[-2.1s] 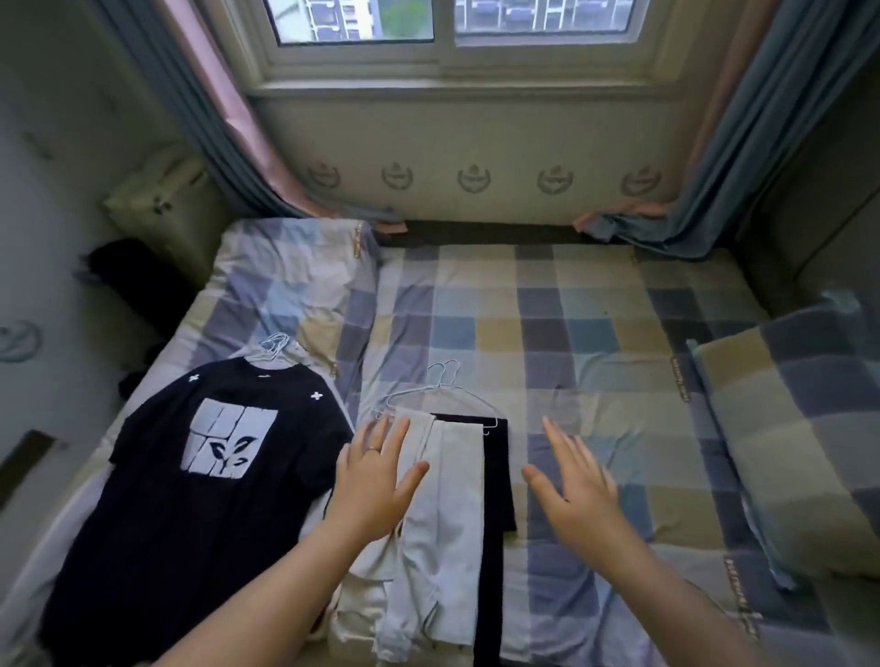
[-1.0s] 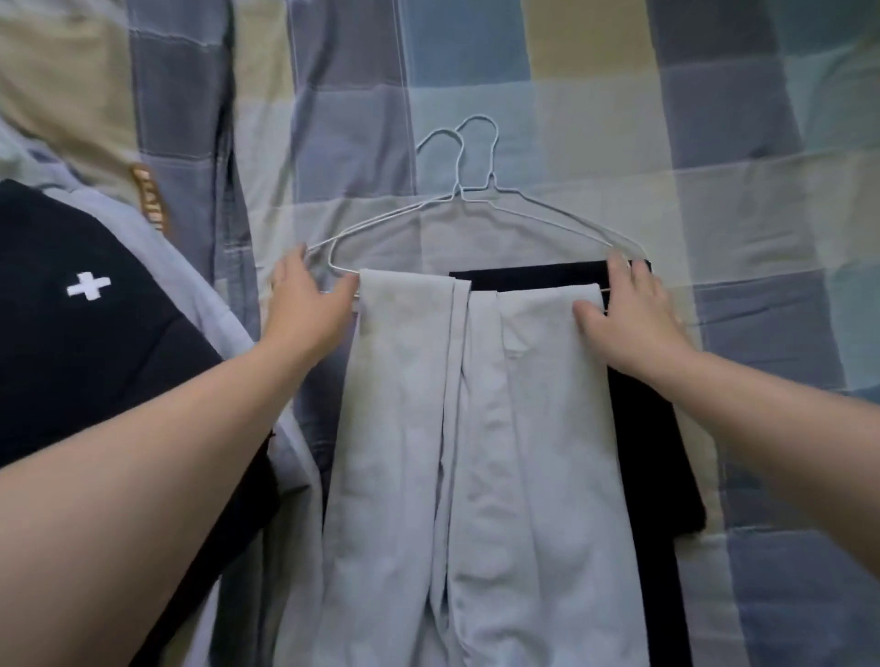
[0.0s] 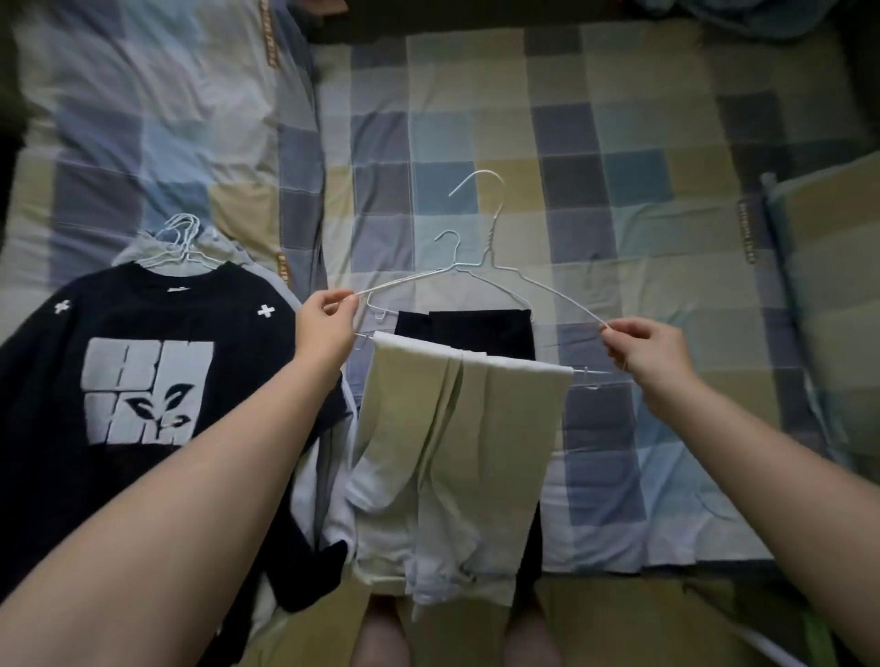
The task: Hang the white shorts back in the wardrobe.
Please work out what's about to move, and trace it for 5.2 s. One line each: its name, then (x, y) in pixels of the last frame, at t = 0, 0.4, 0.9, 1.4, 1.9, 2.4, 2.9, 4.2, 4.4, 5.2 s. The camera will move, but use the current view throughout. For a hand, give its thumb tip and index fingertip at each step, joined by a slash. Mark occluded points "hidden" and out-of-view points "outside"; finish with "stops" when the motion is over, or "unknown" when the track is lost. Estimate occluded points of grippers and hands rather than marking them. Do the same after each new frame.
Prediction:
white shorts on a wire hanger: (454, 461) (469, 545) outside outside hidden hidden hidden hidden hidden hidden
left hand: (354, 294)/(353, 295) (353, 330)/(349, 334) (661, 590)/(625, 560) unknown
right hand: (602, 333)/(598, 329) (746, 490)/(748, 477) outside unknown

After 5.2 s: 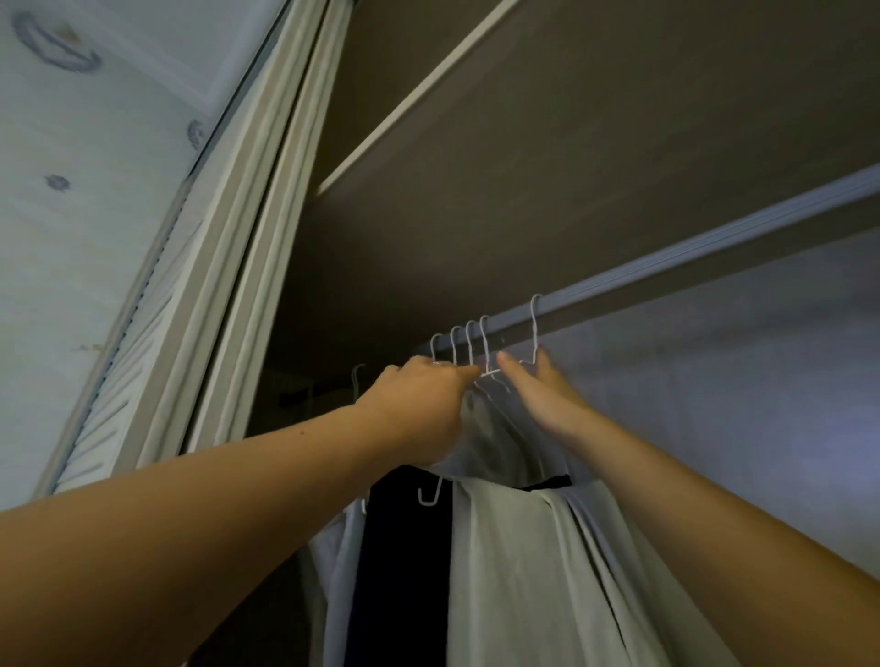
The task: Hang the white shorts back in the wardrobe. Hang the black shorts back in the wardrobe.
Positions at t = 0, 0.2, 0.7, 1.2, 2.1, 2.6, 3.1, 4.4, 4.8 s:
white shorts on a wire hanger: (550, 578) (530, 576) (485, 590) (515, 630) hidden hidden hidden hidden hidden
left hand: (450, 409)/(486, 361) (430, 424)/(455, 370) (369, 466)/(406, 389) (220, 425)/(240, 318) unknown
right hand: (492, 341)/(526, 344) (475, 363)/(478, 365) (448, 376)/(446, 381) (390, 331)/(425, 306) unknown

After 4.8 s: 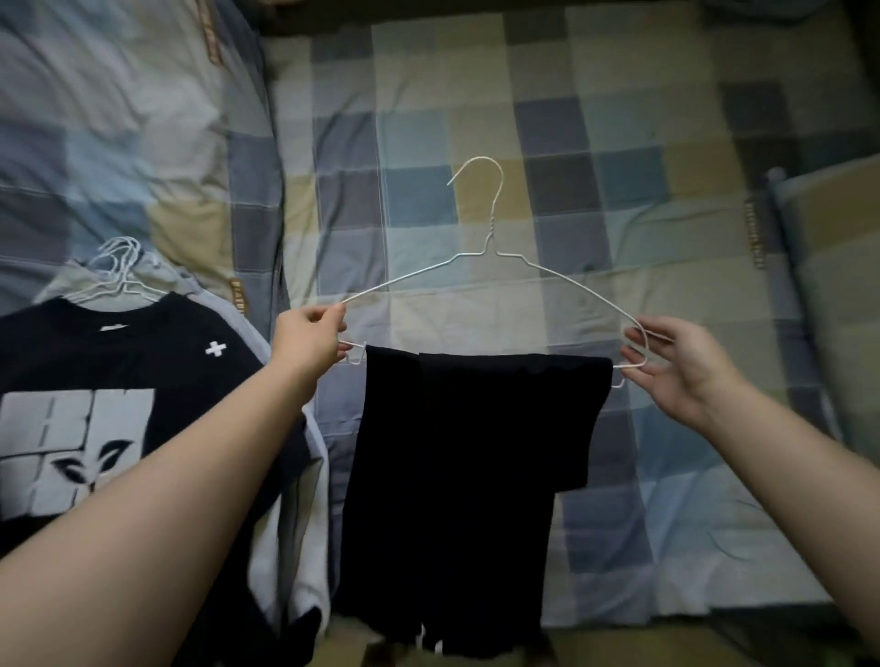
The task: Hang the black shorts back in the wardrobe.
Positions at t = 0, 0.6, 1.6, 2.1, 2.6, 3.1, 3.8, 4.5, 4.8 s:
left hand: (341, 302)/(348, 318) (19, 246)/(114, 292) unknown

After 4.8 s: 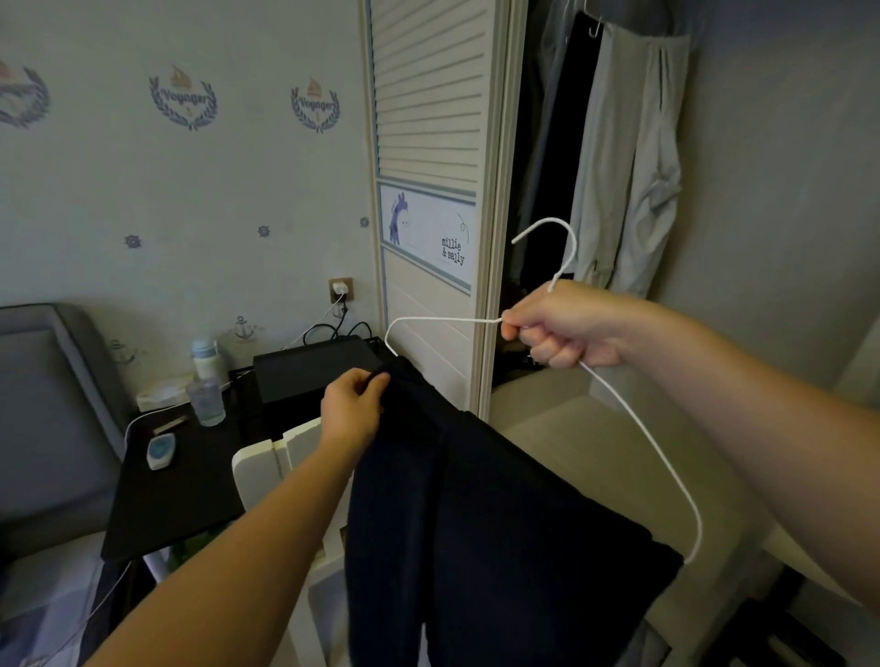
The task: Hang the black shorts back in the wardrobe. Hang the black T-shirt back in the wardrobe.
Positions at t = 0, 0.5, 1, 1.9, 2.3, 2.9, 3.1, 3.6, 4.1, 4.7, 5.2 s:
black shorts on a wire hanger: (495, 536) (536, 475) (543, 342) (633, 104) (663, 46) (650, 67) (649, 65) (630, 83) (619, 95) hidden hidden
left hand: (382, 372)/(383, 389) (473, 334)/(482, 345) (545, 229)/(548, 251) outside outside outside outside outside (600, 9)/outside (347, 64)/outside outside
right hand: (508, 323)/(507, 334) (573, 269)/(545, 269) (628, 144)/(606, 151) outside outside outside outside outside outside outside outside

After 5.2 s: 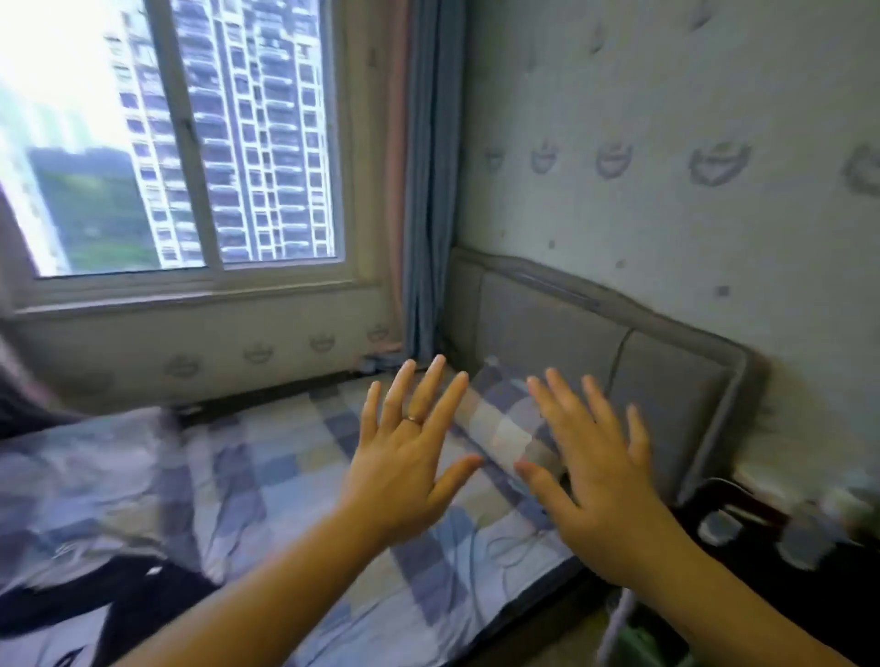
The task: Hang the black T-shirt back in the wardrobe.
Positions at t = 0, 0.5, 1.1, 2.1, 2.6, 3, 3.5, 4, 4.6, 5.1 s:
black printed T-shirt on a wire hanger: (83, 626) (83, 626) (83, 626) outside (26, 659) outside (40, 643) outside outside hidden
left hand: (479, 449)/(458, 371) (48, 617)/(10, 569) outside (0, 605)/(3, 590) outside outside (55, 468)/(55, 473) (332, 444)/(342, 449) outside unknown
right hand: (525, 456)/(532, 374) (111, 574)/(115, 520) (73, 531)/(82, 501) (113, 569)/(121, 550) (118, 533)/(119, 534) (94, 528)/(91, 527) (172, 504)/(171, 500) (465, 566)/(473, 552) unknown

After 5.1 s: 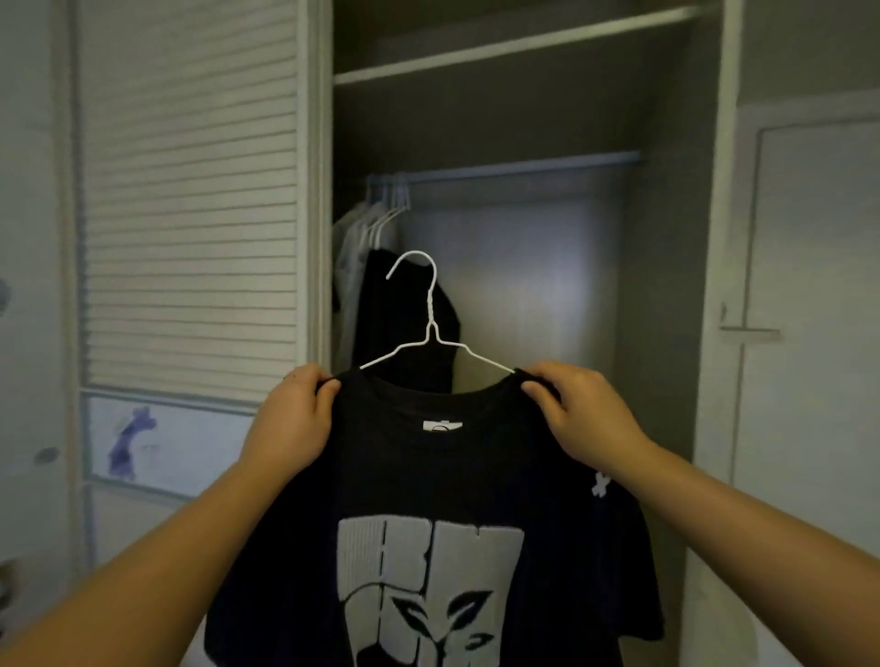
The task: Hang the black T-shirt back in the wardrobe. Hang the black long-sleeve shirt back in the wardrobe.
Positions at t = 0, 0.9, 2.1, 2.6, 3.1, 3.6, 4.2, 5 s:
black printed T-shirt on a wire hanger: (433, 571) (567, 360) (508, 296) (517, 304) (568, 303) (626, 303) (615, 324) (615, 324)
left hand: (332, 382)/(332, 393) (505, 245)/(504, 258) (495, 215)/(497, 211) (504, 224)/(506, 204) (569, 213)/(574, 198) (633, 211)/(637, 197) (633, 238)/(630, 217) outside/(759, 601)
right hand: (524, 383)/(517, 381) (618, 247)/(622, 247) (504, 220)/(504, 229) (496, 260)/(505, 212) (557, 260)/(572, 209) (619, 271)/(629, 216) (631, 293)/(658, 251) outside/(846, 660)

